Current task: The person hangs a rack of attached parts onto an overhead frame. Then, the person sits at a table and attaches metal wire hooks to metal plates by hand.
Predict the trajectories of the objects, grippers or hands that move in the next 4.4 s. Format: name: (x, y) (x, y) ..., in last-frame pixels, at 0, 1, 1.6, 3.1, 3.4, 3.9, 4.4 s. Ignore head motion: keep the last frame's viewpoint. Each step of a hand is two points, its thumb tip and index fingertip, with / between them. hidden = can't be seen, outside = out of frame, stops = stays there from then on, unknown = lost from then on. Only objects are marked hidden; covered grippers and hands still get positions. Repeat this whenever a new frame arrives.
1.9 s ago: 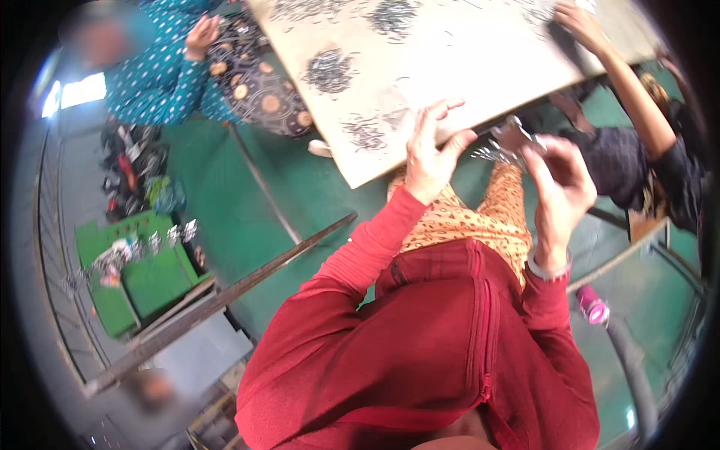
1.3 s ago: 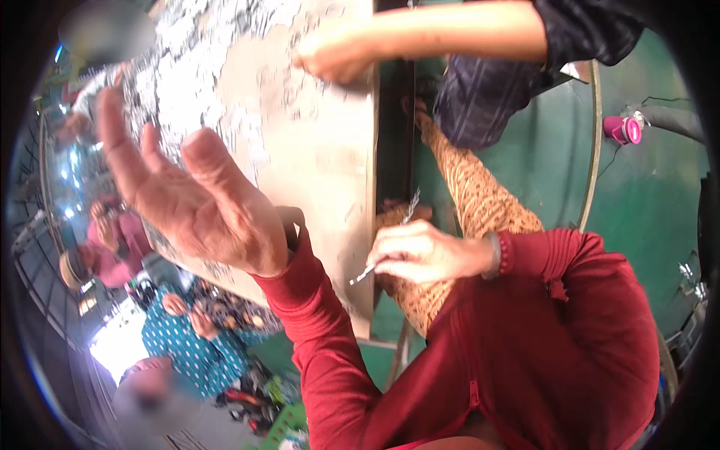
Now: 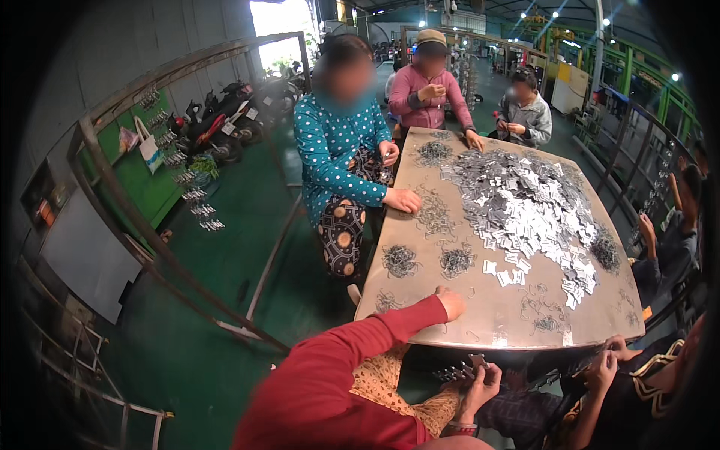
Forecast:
chain of metal plates and hooks: (467, 369) (457, 373) (447, 367) (438, 366) (453, 356) (467, 352) (472, 353)
metal wire hook: hidden hidden hidden hidden (471, 275) (479, 335) hidden
left hand: (452, 319)/(450, 317) (442, 310)/(443, 310) (369, 129)/(374, 105) (457, 267)/(455, 267) (465, 276)/(466, 276) (474, 341)/(477, 339) (467, 355)/(471, 346)
right hand: (481, 367)/(484, 366) (478, 371)/(483, 366) (467, 367)/(471, 362) (443, 376)/(448, 372) (460, 364)/(468, 358) (473, 360)/(481, 355) (511, 311)/(508, 308)

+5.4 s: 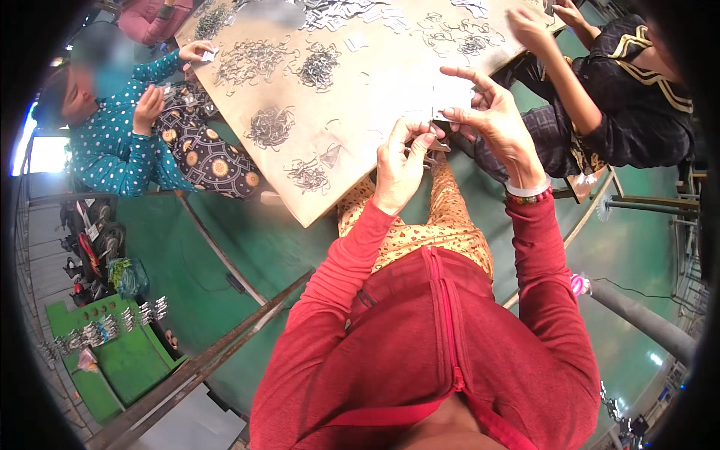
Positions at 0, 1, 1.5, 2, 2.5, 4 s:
chain of metal plates and hooks: (435, 144) (433, 133) (424, 163) (433, 185) (430, 172) hidden
left hand: (430, 136)/(430, 132) (338, 60)/(338, 59) (325, 36)/(326, 25) (388, 101)/(390, 92) (426, 148)/(426, 142) (473, 157)/(479, 155)
right hand: (446, 114)/(442, 75) (443, 134)/(447, 126) (440, 152)/(445, 146) (447, 150)/(443, 147) (444, 156)/(441, 153) unknown

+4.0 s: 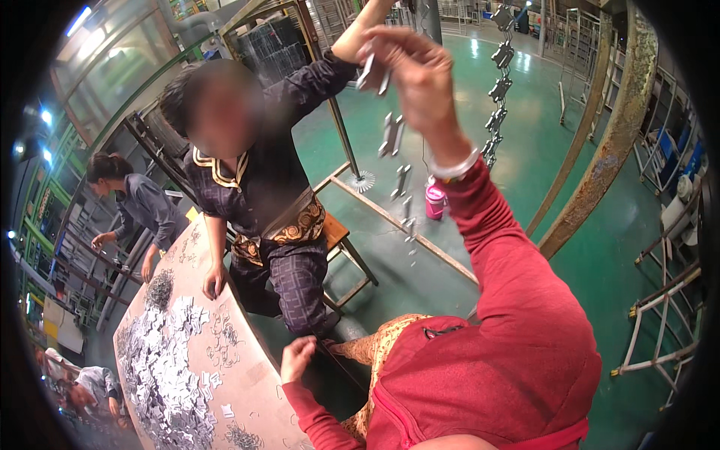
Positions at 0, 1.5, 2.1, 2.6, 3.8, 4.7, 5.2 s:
short chain of metal plates and hooks: hidden hidden hidden hidden (259, 372) (260, 382) (277, 405)
left hand: (313, 345)/(313, 339) (324, 335)/(320, 330) (328, 419)/(329, 413) (246, 428)/(235, 431) (213, 443)/(213, 443) (234, 436)/(232, 438) (266, 405)/(265, 403)

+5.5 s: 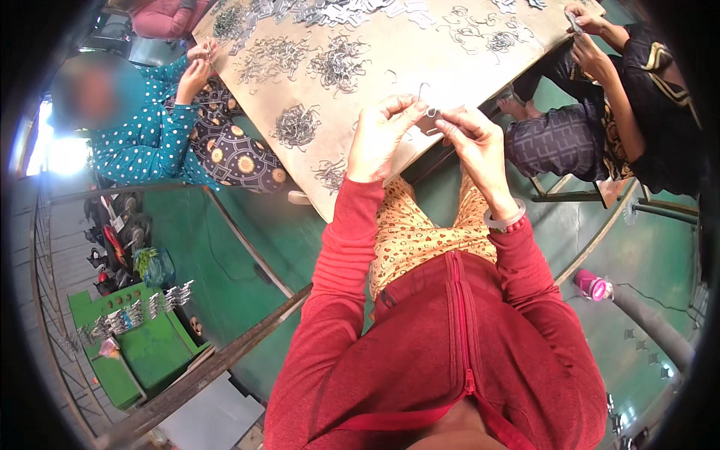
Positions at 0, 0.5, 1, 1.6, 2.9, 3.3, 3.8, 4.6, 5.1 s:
short chain of metal plates and hooks: (430, 121) (416, 89) (422, 108) (435, 136) (473, 146) (474, 154) (471, 153) (463, 154) (471, 174)
flat metal plate: hidden hidden (415, 13) (448, 101) (474, 132) (471, 139) hidden hidden hidden
flat metal plate: hidden hidden hidden hidden hidden hidden hidden (425, 58) (460, 131)
metal wire hook: hidden hidden hidden hidden (415, 55) (479, 124) hidden hidden hidden
left hand: (422, 108)/(424, 104) (399, 92)/(402, 86) (408, 106)/(405, 100) (430, 121)/(430, 118) (406, 67)/(405, 66) (474, 127)/(475, 122) (471, 155)/(465, 144) (455, 151)/(455, 148) (468, 161)/(467, 159)
right hand: (441, 125)/(439, 116) (450, 38)/(445, 40) (415, 18)/(416, 20) (453, 85)/(439, 60) (491, 127)/(479, 116) (484, 137)/(476, 130) (491, 63)/(479, 62) (432, 53)/(428, 54) (470, 125)/(470, 118)

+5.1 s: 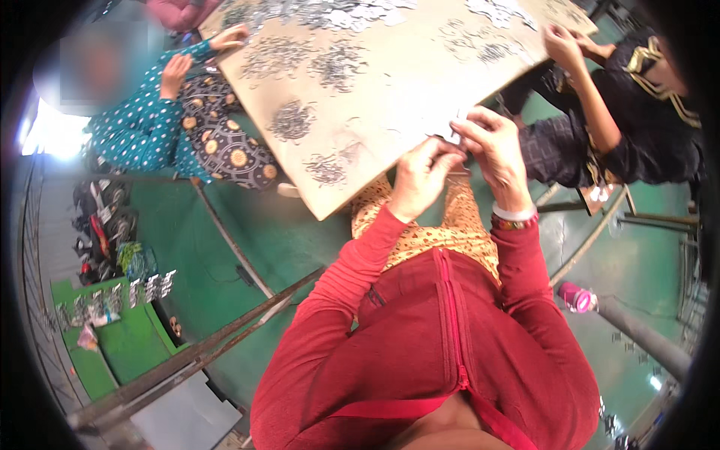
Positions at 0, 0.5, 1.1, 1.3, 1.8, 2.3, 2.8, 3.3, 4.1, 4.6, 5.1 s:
short chain of metal plates and hooks: (457, 169) (456, 162) (451, 163) (450, 168) (445, 151) (460, 152) (463, 153) (473, 168) (433, 160) (451, 160) (455, 155)
flat metal plate: (448, 128) (449, 125) (461, 127) (458, 129) (450, 144) (463, 144) (464, 143) hidden hidden hidden hidden
flat metal plate: hidden hidden hidden hidden hidden hidden hidden hidden (407, 19) (451, 89) (461, 112)
metal wire hook: hidden hidden hidden hidden hidden (374, 95) (454, 115) hidden hidden hidden hidden
left hand: (454, 157)/(453, 155) (450, 157)/(446, 152) (445, 153)/(442, 150) (446, 161)/(444, 160) (348, 98)/(344, 92) (366, 99)/(369, 99) (457, 130)/(457, 127) (468, 170)/(468, 161) (456, 190)/(456, 176) (450, 138)/(448, 135) (452, 149)/(448, 146)
right hand: (458, 122)/(457, 117) (462, 122)/(463, 116) (466, 124)/(465, 104) (462, 128)/(463, 109) (459, 151)/(464, 136) (474, 150)/(476, 141) (472, 152)/(476, 144) (491, 133)/(485, 121) (408, 16)/(406, 16) (454, 100)/(450, 68) (461, 120)/(457, 85)

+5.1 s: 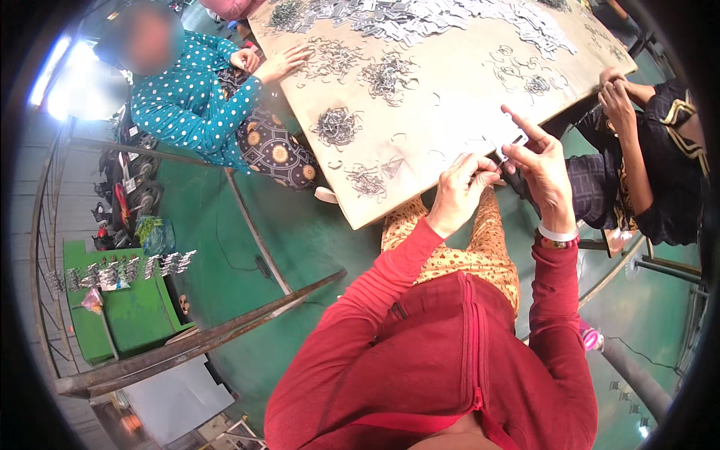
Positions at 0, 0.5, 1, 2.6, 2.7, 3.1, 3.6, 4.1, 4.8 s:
short chain of metal plates and hooks: (495, 180) (488, 159) (487, 170) (493, 184) (493, 186) (490, 181) (493, 181) (495, 182) (513, 187)
flat metal plate: (506, 139) (500, 151) (499, 157) hidden hidden hidden hidden hidden hidden
flat metal plate: hidden hidden hidden hidden hidden hidden (455, 50) (500, 132) (521, 148)
left hand: (493, 175)/(489, 171) (423, 115)/(420, 104) (399, 102)/(394, 92) (488, 173)/(492, 163) (488, 179)/(492, 168) (487, 191)/(489, 181) (480, 197)/(489, 187) (486, 176)/(488, 172) (509, 181)/(509, 177)
right hand: (506, 148)/(504, 112) (504, 161)/(510, 137) (501, 168)/(509, 145) (501, 190)/(496, 172) (500, 193)/(495, 175) (462, 46)/(458, 40) (445, 34)/(449, 30) (499, 149)/(495, 124) (526, 152)/(526, 119)

